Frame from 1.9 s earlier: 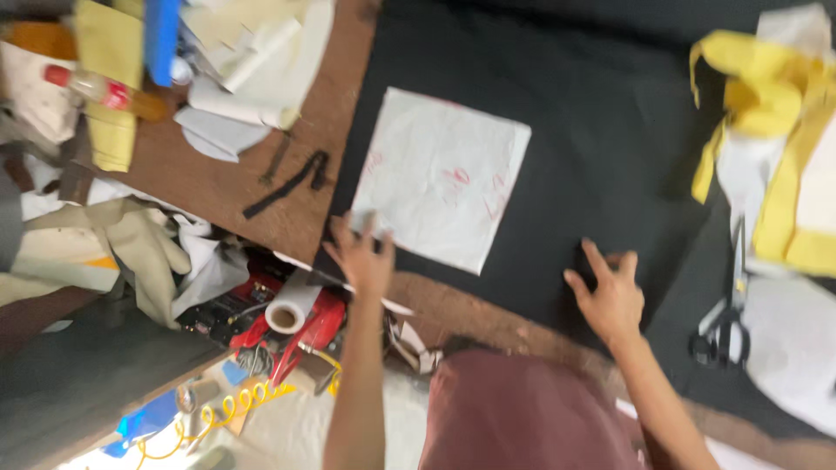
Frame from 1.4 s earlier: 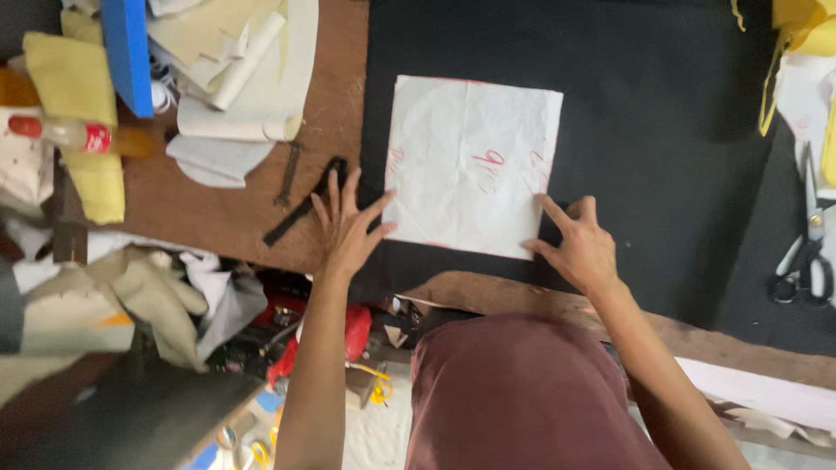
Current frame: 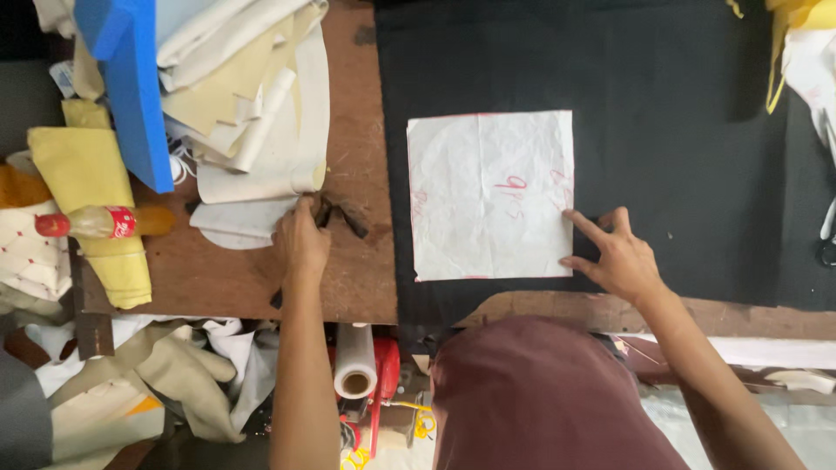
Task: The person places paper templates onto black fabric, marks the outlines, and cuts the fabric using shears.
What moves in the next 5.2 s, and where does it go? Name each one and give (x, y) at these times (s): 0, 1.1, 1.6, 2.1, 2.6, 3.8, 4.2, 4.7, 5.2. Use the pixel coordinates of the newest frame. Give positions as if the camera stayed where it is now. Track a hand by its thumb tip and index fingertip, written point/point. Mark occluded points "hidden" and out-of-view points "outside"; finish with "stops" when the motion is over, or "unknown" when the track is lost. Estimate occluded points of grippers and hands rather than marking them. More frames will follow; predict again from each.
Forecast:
square white paper template with red writing: (491, 196) (491, 196) (491, 196) (491, 196) (493, 206) (490, 196) (516, 185) stops
dark rusty wrench: (321, 213) (435, 160) (436, 155) (436, 155) (436, 155) (436, 155) (436, 155) (436, 155) hidden
narrow black fabric strip: (342, 213) (471, 166) (490, 117) (220, 212) (220, 212) (220, 212) (220, 212) hidden hidden
left hand: (319, 228)/(310, 203) (424, 179)/(411, 159) (477, 148)/(474, 144) (200, 248)/(156, 228) (425, 264)/(410, 219) (416, 275)/(415, 221) (391, 231)/(372, 188) (560, 233)/(579, 210) (617, 211)/(638, 198)
right hand: (563, 262)/(569, 210) (568, 264)/(578, 216) (568, 265)/(578, 217) (559, 276)/(564, 226) (547, 202)/(560, 150) (547, 278)/(557, 227) (588, 268)/(606, 239) (802, 307)/outside outside

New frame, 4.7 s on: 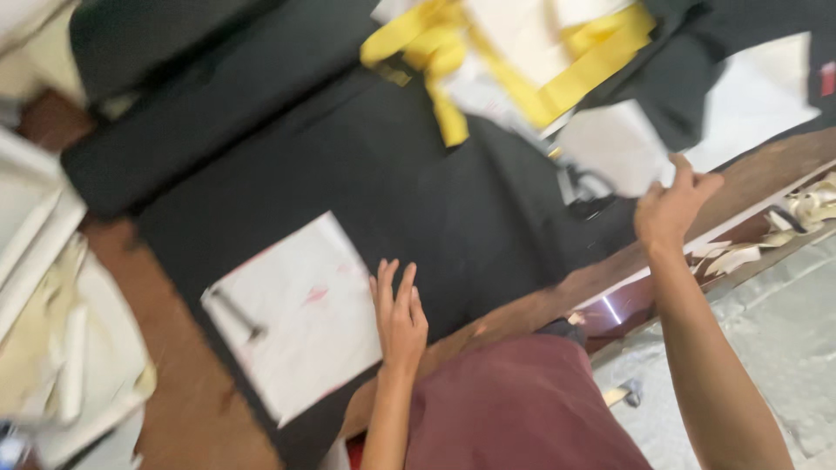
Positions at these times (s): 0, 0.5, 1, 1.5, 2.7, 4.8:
black-handled shears: (570, 170) (570, 170) (570, 170) hidden hidden (609, 148)
large black fabric with roll: (418, 196) (418, 196) (418, 196) (750, 33) outside (594, 185)
left hand: (411, 290)/(408, 266) (442, 242)/(448, 222) (712, 16)/outside outside outside (636, 153)/(588, 148)
right hand: (658, 187)/(673, 160) (820, 198)/outside outside outside outside outside

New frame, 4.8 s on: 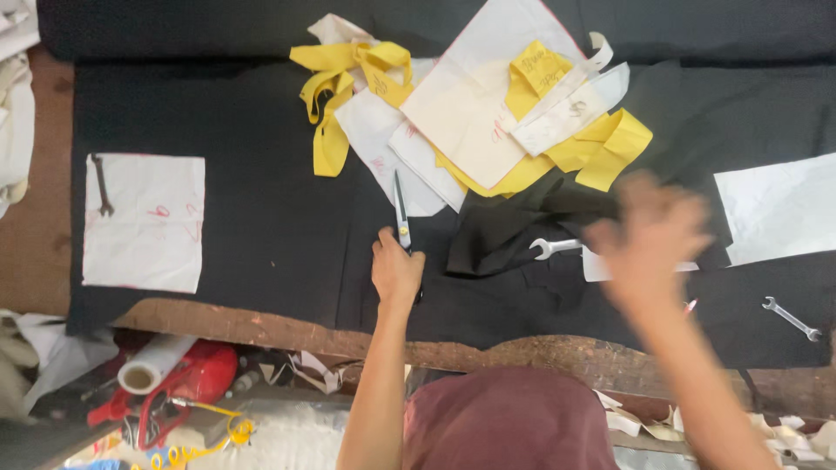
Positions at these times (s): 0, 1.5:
black-handled shears: (404, 238) (272, 144)
crumpled black fabric piece: (529, 228) (580, 202)
long yellow strip template: (588, 150) (479, 115)
left hand: (415, 253)/(388, 227) (288, 166)/(268, 147)
right hand: (601, 242)/(627, 195) (502, 112)/(537, 59)

